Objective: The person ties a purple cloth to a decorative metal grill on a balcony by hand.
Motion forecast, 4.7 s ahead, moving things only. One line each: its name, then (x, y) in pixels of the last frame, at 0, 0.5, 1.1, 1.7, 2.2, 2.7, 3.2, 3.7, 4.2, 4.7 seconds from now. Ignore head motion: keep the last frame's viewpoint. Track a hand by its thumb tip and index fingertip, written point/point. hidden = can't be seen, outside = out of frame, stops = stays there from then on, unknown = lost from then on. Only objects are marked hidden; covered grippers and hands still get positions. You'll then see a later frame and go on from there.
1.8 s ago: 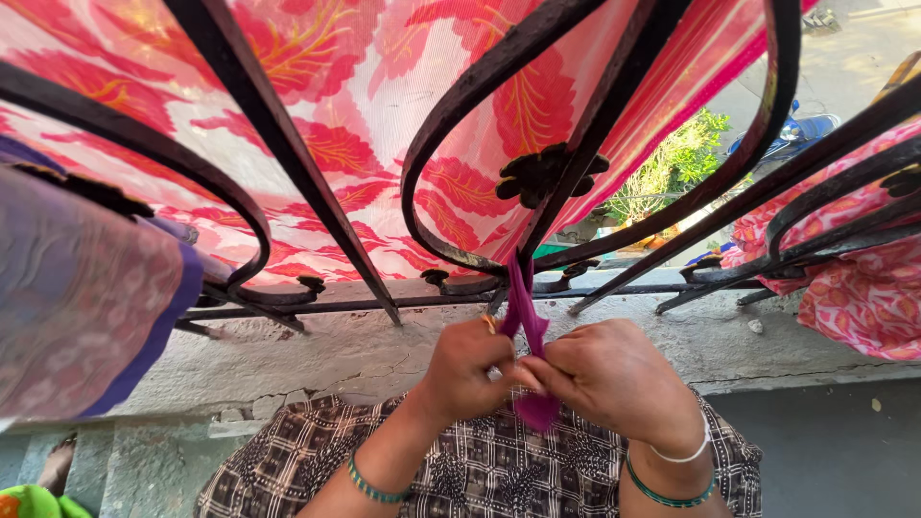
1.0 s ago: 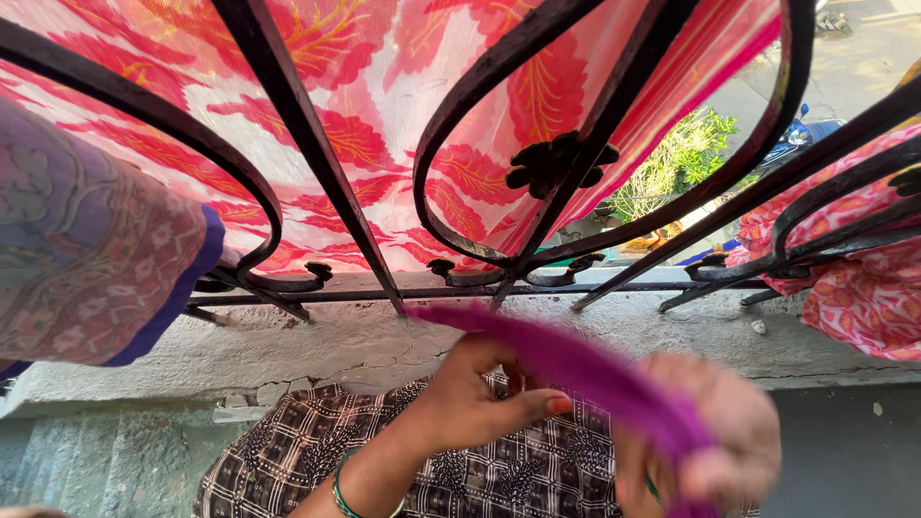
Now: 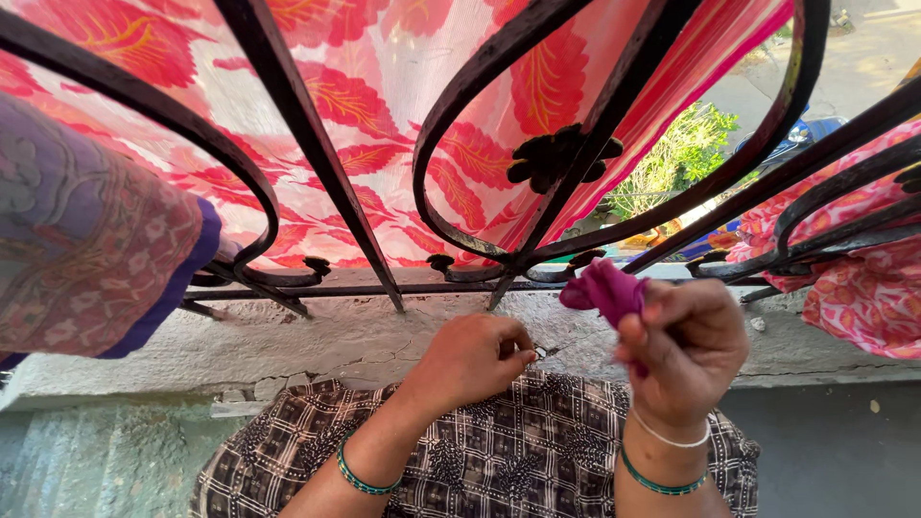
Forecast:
purple cloth: (610, 295) (585, 288) (514, 259) (505, 255) (445, 211) (547, 44) (491, 179) (501, 249) (502, 255) (593, 264)
left hand: (535, 357)/(530, 346) (500, 326)/(510, 305) (511, 296)/(511, 260) (467, 271)/(450, 221) (394, 281)/(359, 220) (409, 283)/(427, 282) (406, 255)/(410, 250) (480, 265)/(457, 216) (491, 296)/(493, 273) (521, 318)/(523, 292)
right hand: (639, 318)/(658, 315) (679, 289)/(684, 290) (524, 278)/(518, 261) (501, 268)/(499, 259) (443, 218)/(447, 190) outside/(580, 5) (455, 205)/(456, 186) (518, 286)/(517, 252) (507, 277)/(504, 241) (615, 264)/(614, 236)

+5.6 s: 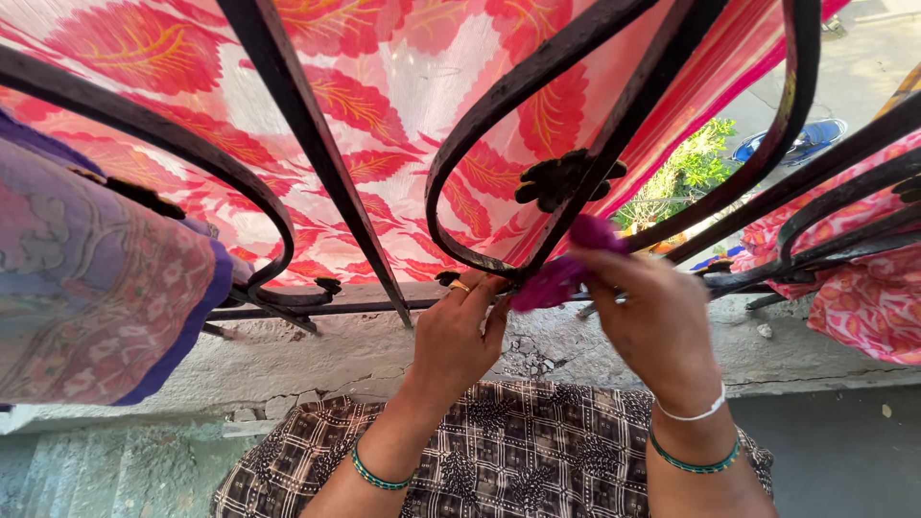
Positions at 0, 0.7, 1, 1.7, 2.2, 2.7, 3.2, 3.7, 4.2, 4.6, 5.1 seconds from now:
purple cloth: (573, 263) (710, 220) (773, 93) (609, 272) (532, 314) (611, 289) (625, 302) (458, 304) (448, 291) (445, 303) (452, 286)
left hand: (504, 301)/(502, 285) (509, 308)/(501, 271) (511, 310)/(492, 268) (510, 318)/(494, 268) (507, 332)/(483, 268) (522, 340)/(504, 301) (510, 333)/(495, 302) (415, 294)/(410, 292) (442, 287)/(432, 284) (440, 298)/(434, 255) (432, 293)/(433, 250)
right hand: (592, 274)/(580, 243) (707, 227)/(732, 215) (767, 138)/(787, 103) (608, 254)/(602, 234) (553, 319)/(544, 289) (615, 285)/(617, 265) (618, 290)/(612, 270) (506, 335)/(494, 308) (466, 308)/(457, 286) (457, 301)/(447, 286) (462, 303)/(458, 289)

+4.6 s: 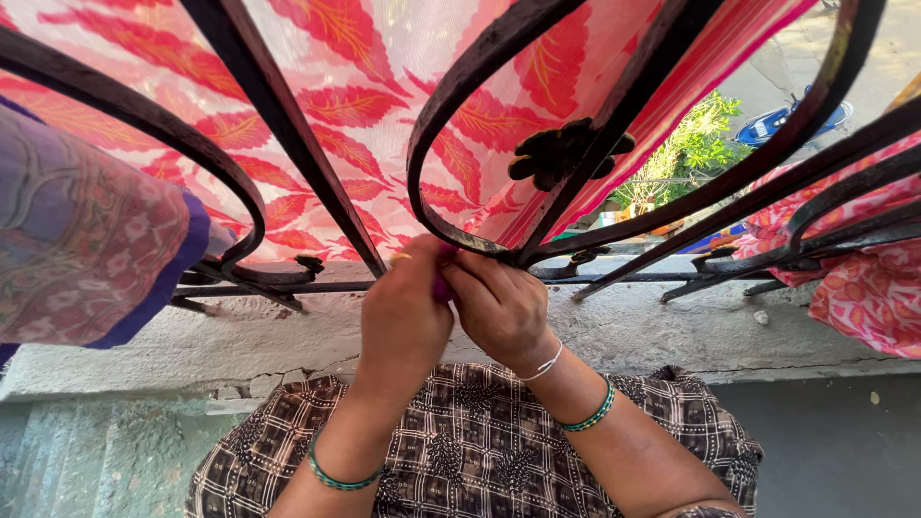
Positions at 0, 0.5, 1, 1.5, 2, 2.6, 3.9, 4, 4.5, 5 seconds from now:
purple cloth: (443, 279) (451, 261) (511, 285) (456, 276) (535, 273) (515, 236) (441, 202) (443, 205) (596, 266) (657, 156)
left hand: (439, 274)/(434, 229) (431, 269)/(432, 223) (494, 300)/(498, 260) (438, 292)/(435, 296) (492, 280)/(492, 263) (463, 270)/(463, 261) (416, 260)/(416, 250) (419, 258)/(423, 250) (472, 277)/(478, 264) (512, 281)/(508, 263)
right hand: (457, 278)/(447, 261) (461, 280)/(458, 265) (529, 298)/(528, 293) (466, 297)/(462, 277) (531, 311)/(541, 275) (488, 293)/(498, 245) (428, 201)/(437, 192) (457, 216)/(470, 183) (582, 300)/(578, 286) (535, 193)/(593, 142)

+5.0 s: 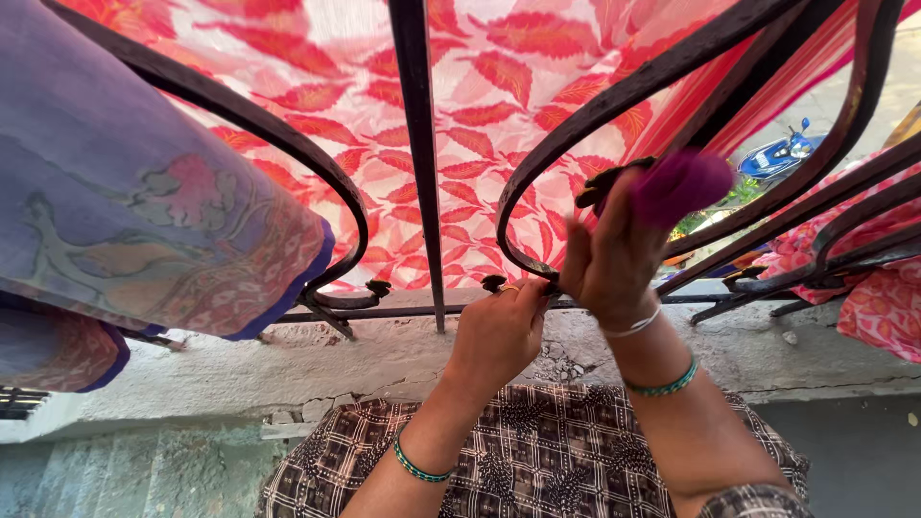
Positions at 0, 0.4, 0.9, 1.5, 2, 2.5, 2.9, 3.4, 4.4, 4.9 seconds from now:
purple cloth: (679, 187) (740, 141) (636, 264) (734, 197) (764, 136) (611, 277) (574, 283) (629, 278) (557, 256) (568, 224)
left hand: (546, 302)/(542, 285) (547, 303)/(543, 286) (544, 302)/(538, 288) (541, 305)/(540, 283) (541, 306)/(537, 291) (541, 306)/(541, 287) (538, 308)/(534, 293) (606, 363)/(598, 294) (540, 296)/(538, 284) (547, 297)/(551, 285)
right hand: (570, 222)/(623, 177) (864, 64)/(885, 10) (702, 238)/(675, 235) (820, 173)/(779, 174) (891, 54)/(859, 87) (665, 240)/(649, 247) (594, 277)/(606, 237) (649, 277)/(681, 227) (596, 211)/(603, 164) (602, 218)/(593, 171)

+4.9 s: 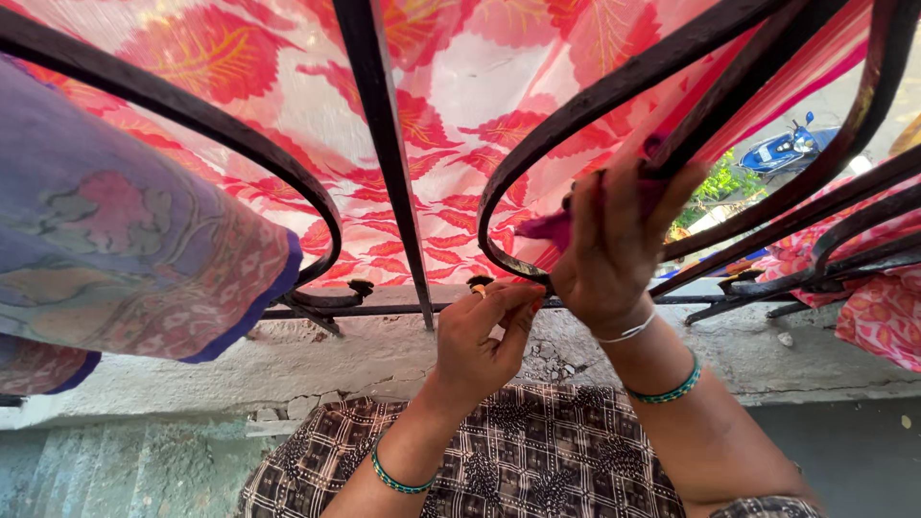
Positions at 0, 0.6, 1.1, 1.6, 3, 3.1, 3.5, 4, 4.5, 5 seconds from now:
purple cloth: (554, 227) (571, 276) (552, 314) (511, 286) (531, 296) (541, 297) (551, 315) (486, 309) (524, 321) (493, 238)
left hand: (533, 303)/(537, 290) (534, 305)/(524, 273) (549, 337)/(533, 309) (455, 282)/(453, 275) (513, 305)/(507, 285) (521, 313)/(510, 313) (561, 328)/(544, 320) (474, 335)/(490, 349) (465, 278)/(467, 295) (489, 438)/(480, 431)
right hand: (589, 221)/(580, 173) (569, 290)/(568, 284) (554, 325)/(559, 305) (604, 296)/(593, 260) (530, 308)/(558, 302) (554, 319)/(569, 318) (568, 375)/(585, 363) (519, 369)/(550, 375) (591, 473)/(566, 444) (560, 251)/(551, 234)

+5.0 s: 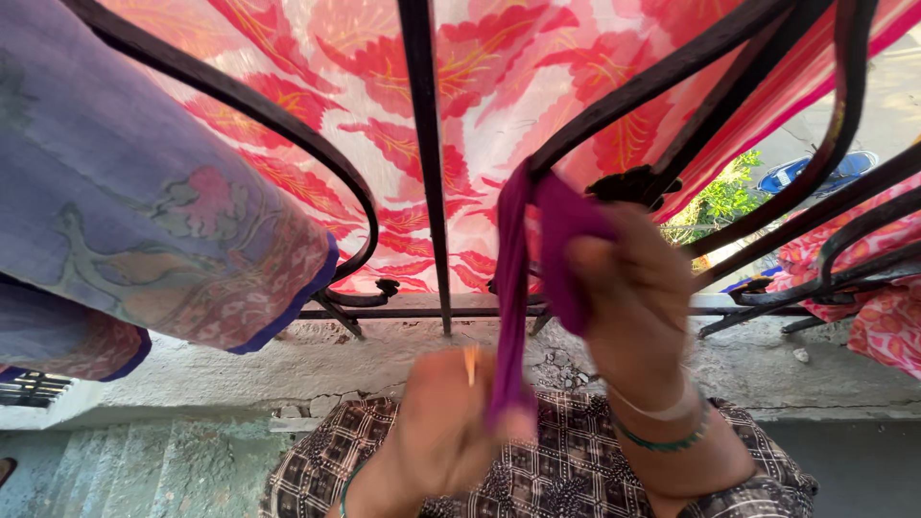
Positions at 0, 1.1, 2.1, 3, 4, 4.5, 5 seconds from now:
purple cloth: (532, 237) (556, 295) (612, 294) (597, 300) (605, 313) (610, 298) (611, 294)
left hand: (525, 423)/(513, 418) (571, 338)/(552, 340) (563, 328)/(578, 284) (579, 334)/(582, 304) (615, 517)/(597, 502) (611, 390)/(660, 361) (590, 374)/(629, 356)
right hand: (595, 251)/(585, 236) (565, 383)/(569, 378) (643, 286)/(660, 226) (651, 298)/(658, 255) (651, 317)/(638, 338) outside/(668, 496) (608, 309)/(599, 302)

